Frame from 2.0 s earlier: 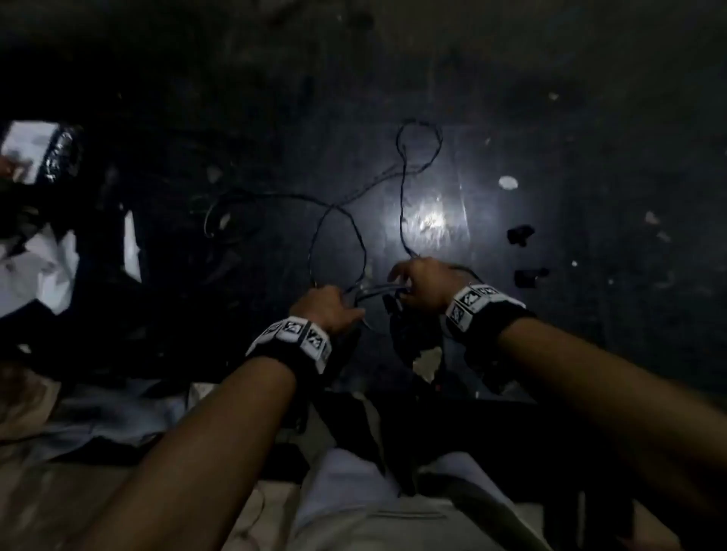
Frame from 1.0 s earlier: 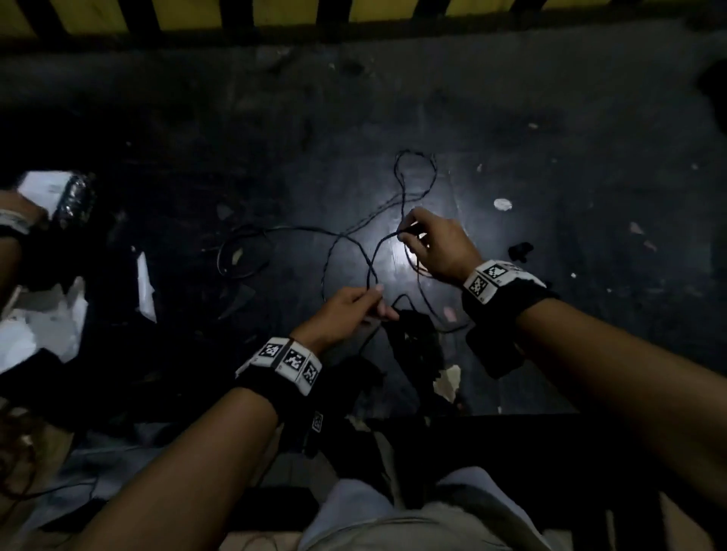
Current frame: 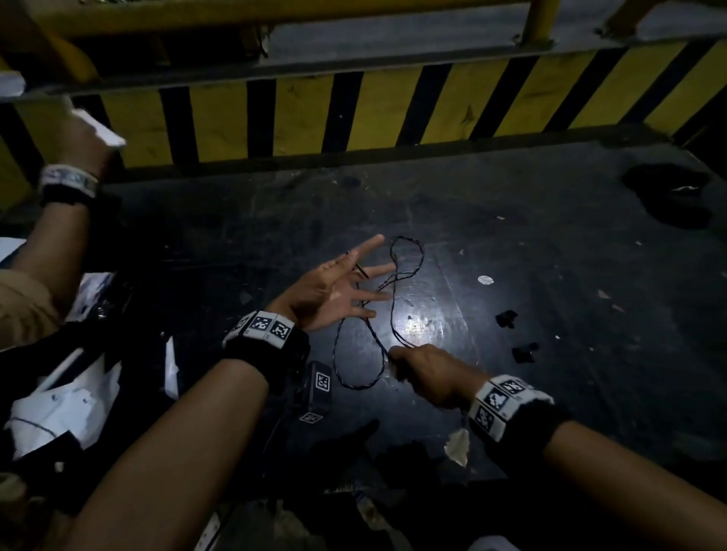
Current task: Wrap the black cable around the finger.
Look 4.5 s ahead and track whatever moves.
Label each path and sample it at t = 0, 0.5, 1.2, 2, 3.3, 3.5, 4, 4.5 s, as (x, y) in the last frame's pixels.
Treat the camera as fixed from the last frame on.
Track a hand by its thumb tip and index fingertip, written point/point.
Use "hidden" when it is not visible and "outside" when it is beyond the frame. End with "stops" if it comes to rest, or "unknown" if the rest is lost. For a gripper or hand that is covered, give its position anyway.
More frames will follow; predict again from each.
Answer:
black cable: (381, 312) (387, 317) (381, 300) (383, 310) (376, 285) (375, 274) (390, 291) (376, 293)
left hand: (361, 255)/(383, 243) (389, 297)/(404, 289) (380, 249)/(417, 240) (379, 255)/(397, 256) (360, 196)/(384, 186) (357, 198)/(375, 190) (395, 256)/(419, 253) (380, 244)/(414, 241)
right hand: (409, 373)/(397, 375) (391, 251)/(390, 252) (400, 291)/(401, 301) (389, 250)/(394, 251) (386, 314)/(393, 321) (391, 296)/(399, 302) (392, 197)/(380, 198) (376, 221)/(376, 224)

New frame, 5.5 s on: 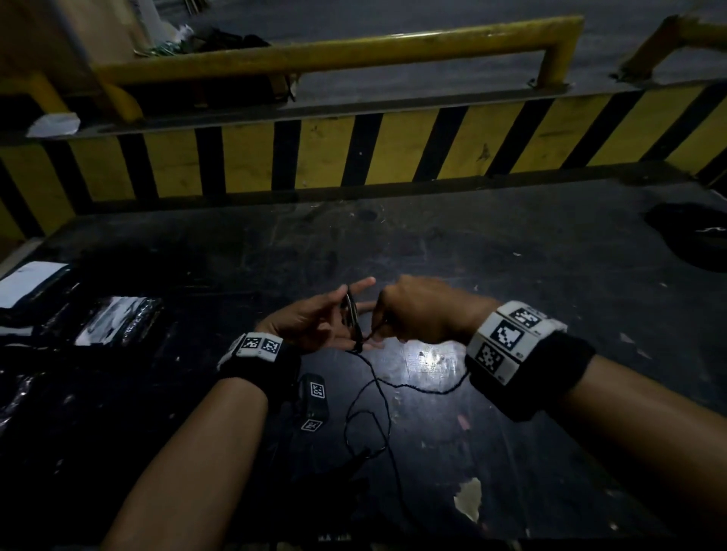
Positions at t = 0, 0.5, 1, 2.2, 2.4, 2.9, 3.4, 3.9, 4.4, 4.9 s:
black cable: (354, 327) (366, 350) (356, 302) (360, 352) (356, 354) (330, 294) (333, 337) (347, 364) (343, 324) (314, 315)
left hand: (357, 287)/(377, 282) (375, 320)/(403, 323) (351, 260)/(386, 248) (366, 322)/(391, 322) (363, 322)/(391, 325) (323, 259)/(354, 241) (333, 298)/(353, 294) (352, 332)/(379, 332) (335, 287)/(372, 278) (305, 275)/(333, 263)
right hand: (378, 326)/(378, 331) (369, 281)/(360, 277) (377, 336)/(380, 337) (360, 266)/(339, 279) (347, 279)/(340, 276) (342, 352)/(354, 368) (346, 355)/(353, 357) (340, 303)/(339, 289) (365, 326)/(363, 333) (338, 381)/(343, 385)

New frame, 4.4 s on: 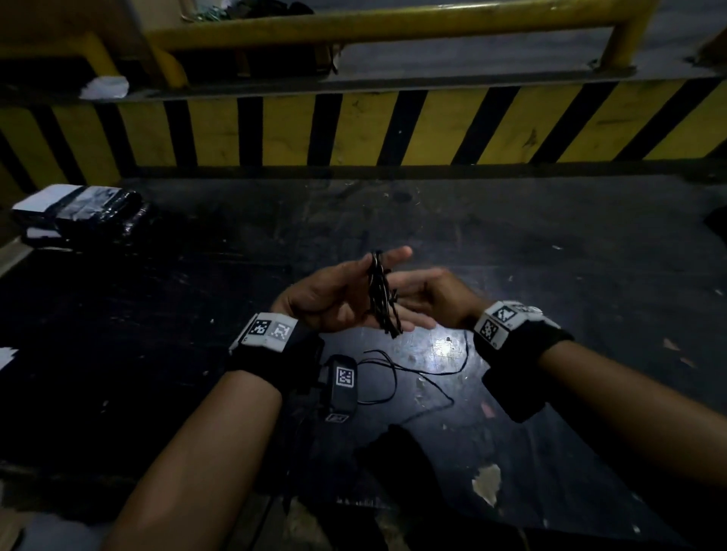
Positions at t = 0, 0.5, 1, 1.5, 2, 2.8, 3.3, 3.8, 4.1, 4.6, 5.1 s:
black cable: (384, 298) (355, 287) (359, 332) (364, 336) (374, 282) (386, 302) (392, 334) (392, 304) (370, 274) (372, 321) (391, 344)
left hand: (385, 258)/(423, 253) (351, 246)/(378, 237) (367, 301)/(385, 304) (371, 300)/(401, 302) (376, 245)/(412, 241) (392, 269)/(409, 276) (401, 305)/(428, 312) (396, 268)/(432, 267) (376, 239)/(405, 233) (380, 290)/(400, 293) (397, 316)/(427, 320)
right hand: (402, 304)/(400, 310) (373, 354)/(377, 359) (374, 283)/(371, 280) (361, 267)/(357, 262) (376, 333)/(373, 317) (409, 299)/(408, 303) (401, 258)/(392, 261) (401, 309)/(402, 314) (388, 360)/(384, 360) (397, 323)/(391, 325) (396, 272)/(387, 277)

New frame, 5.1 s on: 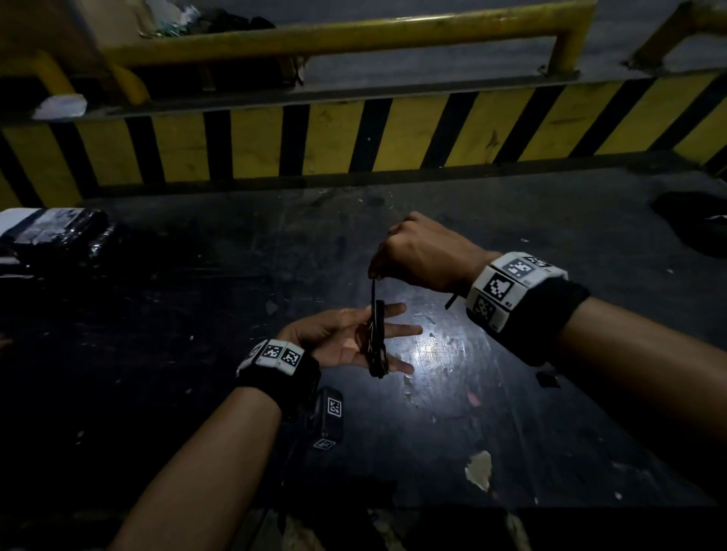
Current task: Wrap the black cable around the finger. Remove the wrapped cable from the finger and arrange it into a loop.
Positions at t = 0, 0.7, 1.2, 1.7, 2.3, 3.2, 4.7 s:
black cable: (376, 339) (373, 349) (352, 305) (364, 302) (383, 309) (493, 332) (553, 380)
left hand: (380, 311)/(409, 313) (380, 310)/(410, 313) (351, 269)/(373, 260) (342, 282)/(340, 291) (367, 293)/(354, 309) (484, 338)/(494, 344) (531, 347)/(544, 366)
right hand: (376, 269)/(368, 275) (388, 305)/(380, 305) (372, 362)/(370, 365) (375, 345)/(376, 350) (397, 318)/(397, 325) (504, 322)/(509, 332) (561, 363)/(558, 370)

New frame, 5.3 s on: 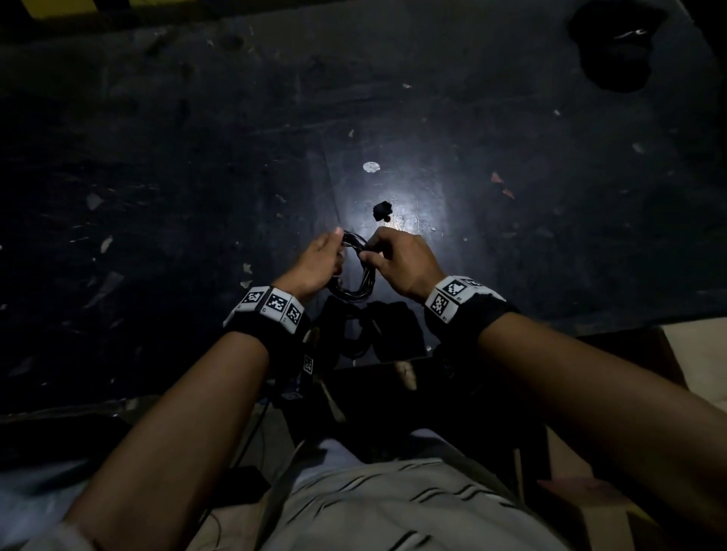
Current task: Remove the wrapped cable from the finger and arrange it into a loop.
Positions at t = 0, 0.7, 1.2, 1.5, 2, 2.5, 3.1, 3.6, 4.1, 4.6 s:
black cable: (351, 267) (349, 272) (347, 276) (343, 274) (334, 276) (334, 280) (336, 282) (338, 281) (341, 285) (349, 283)
small black cable strap: hidden (393, 246) (378, 242) (371, 235) (354, 243) (350, 246) (344, 266) (346, 268) (350, 274) (368, 276)
left hand: (340, 228)/(347, 247) (342, 235)/(343, 254) (342, 238)/(344, 256) (338, 235)/(347, 255) (332, 235)/(341, 258) (330, 237)/(341, 262) (335, 239)/(331, 266) (334, 241)/(332, 264) (339, 240)/(336, 265) (351, 250)/(346, 265)
right hand: (363, 251)/(370, 251) (405, 247)/(403, 241) (371, 254)/(370, 243) (361, 248)/(361, 249) (349, 243)/(346, 244) (357, 235)/(343, 239) (350, 253)/(351, 253) (350, 255)/(352, 259) (342, 266)/(357, 252) (361, 278)/(367, 258)

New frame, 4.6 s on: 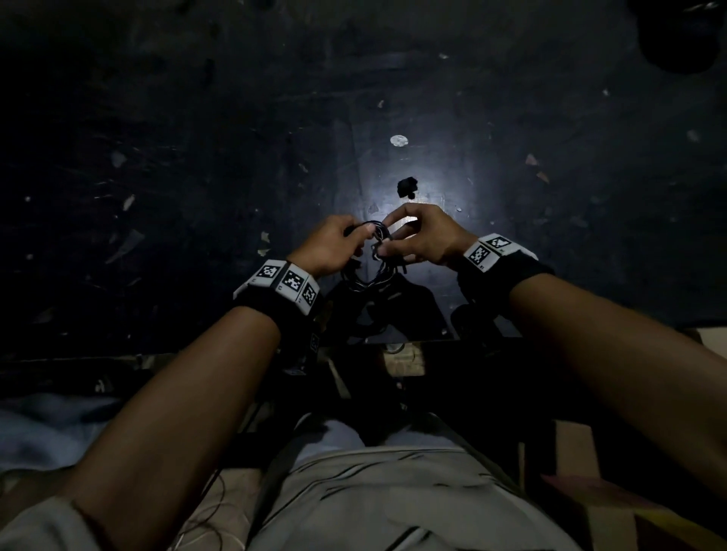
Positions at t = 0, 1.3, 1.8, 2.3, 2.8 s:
black cable: (368, 257) (448, 209) (412, 210) (408, 214) (393, 226)
small black cable strap: (390, 249) (477, 191) (437, 188) (426, 194) (407, 204)
small black cable strap: (407, 186) (403, 197) (399, 211) (378, 224) (376, 226)
left hand: (372, 223)/(366, 238) (401, 197)/(405, 195) (393, 213)/(391, 216) (376, 223)/(381, 215) (377, 240)/(382, 233)
right hand: (381, 253)/(388, 232) (463, 201)/(458, 191) (427, 194)/(418, 185) (423, 200)/(417, 191) (405, 215)/(401, 206)

